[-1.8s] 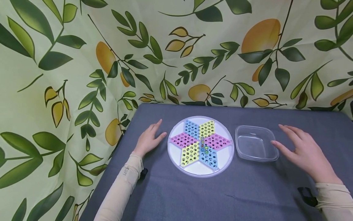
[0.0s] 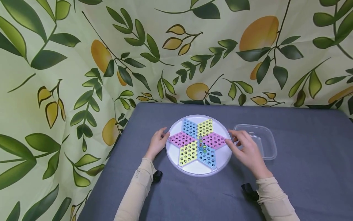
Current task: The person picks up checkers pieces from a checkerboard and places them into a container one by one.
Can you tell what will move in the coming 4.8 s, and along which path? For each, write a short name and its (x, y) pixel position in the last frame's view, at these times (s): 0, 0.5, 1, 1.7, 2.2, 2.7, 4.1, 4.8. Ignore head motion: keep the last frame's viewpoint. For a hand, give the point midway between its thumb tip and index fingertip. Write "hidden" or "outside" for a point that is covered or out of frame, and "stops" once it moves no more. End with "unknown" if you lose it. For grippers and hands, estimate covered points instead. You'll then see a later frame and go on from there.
green glass marble: (205, 151) (205, 151) (205, 151) (205, 151) (205, 151) (206, 151) (221, 139) (239, 133)
right hand: (229, 138) (213, 148) (207, 152) (206, 154) (206, 153) (206, 153) (223, 140) (243, 134)

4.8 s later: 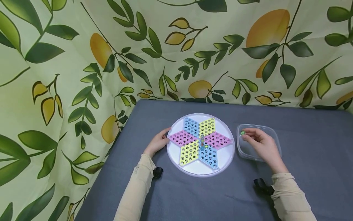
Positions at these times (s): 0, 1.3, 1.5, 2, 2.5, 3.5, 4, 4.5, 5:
right hand: (247, 134) (250, 134) (251, 133) (251, 133) (251, 134) (248, 135) (236, 138) (222, 141) (215, 144)

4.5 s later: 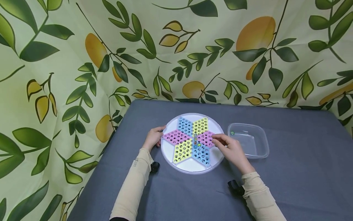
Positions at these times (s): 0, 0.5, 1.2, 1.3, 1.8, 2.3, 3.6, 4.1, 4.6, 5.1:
right hand: (214, 140) (208, 142) (202, 146) (202, 146) (201, 146) (200, 147) (202, 146) (202, 145) (203, 144) (205, 142)

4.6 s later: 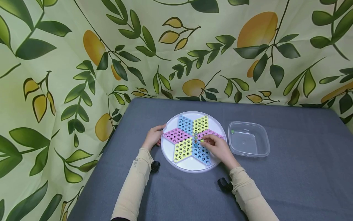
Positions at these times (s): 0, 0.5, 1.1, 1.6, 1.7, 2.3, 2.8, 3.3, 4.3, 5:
yellow glass marble: (202, 141) (204, 139) (213, 135) (222, 132) (223, 131) (229, 130) (234, 130) (235, 131) (232, 139) (232, 139)
right hand: (204, 143) (205, 141) (215, 136) (225, 133) (226, 132) (232, 130) (237, 130) (238, 130) (241, 132) (242, 131)

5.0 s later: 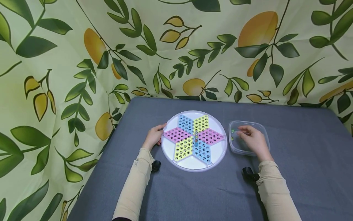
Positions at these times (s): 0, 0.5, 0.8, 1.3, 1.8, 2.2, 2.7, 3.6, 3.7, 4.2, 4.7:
right hand: (242, 130) (241, 130) (241, 129) (237, 128) (230, 128) (218, 132) (205, 140) (199, 145) stops

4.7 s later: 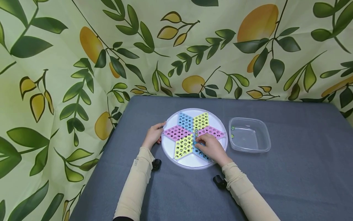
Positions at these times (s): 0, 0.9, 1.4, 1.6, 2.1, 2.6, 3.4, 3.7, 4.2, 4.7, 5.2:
blue glass marble: (196, 143) (196, 143) (198, 142) (199, 141) (202, 138) (209, 136) (220, 130) (225, 129) (233, 127) (236, 127) (237, 128)
right hand: (197, 144) (197, 145) (199, 144) (200, 143) (203, 141) (210, 137) (223, 131) (228, 130) (236, 128) (239, 127) (241, 129)

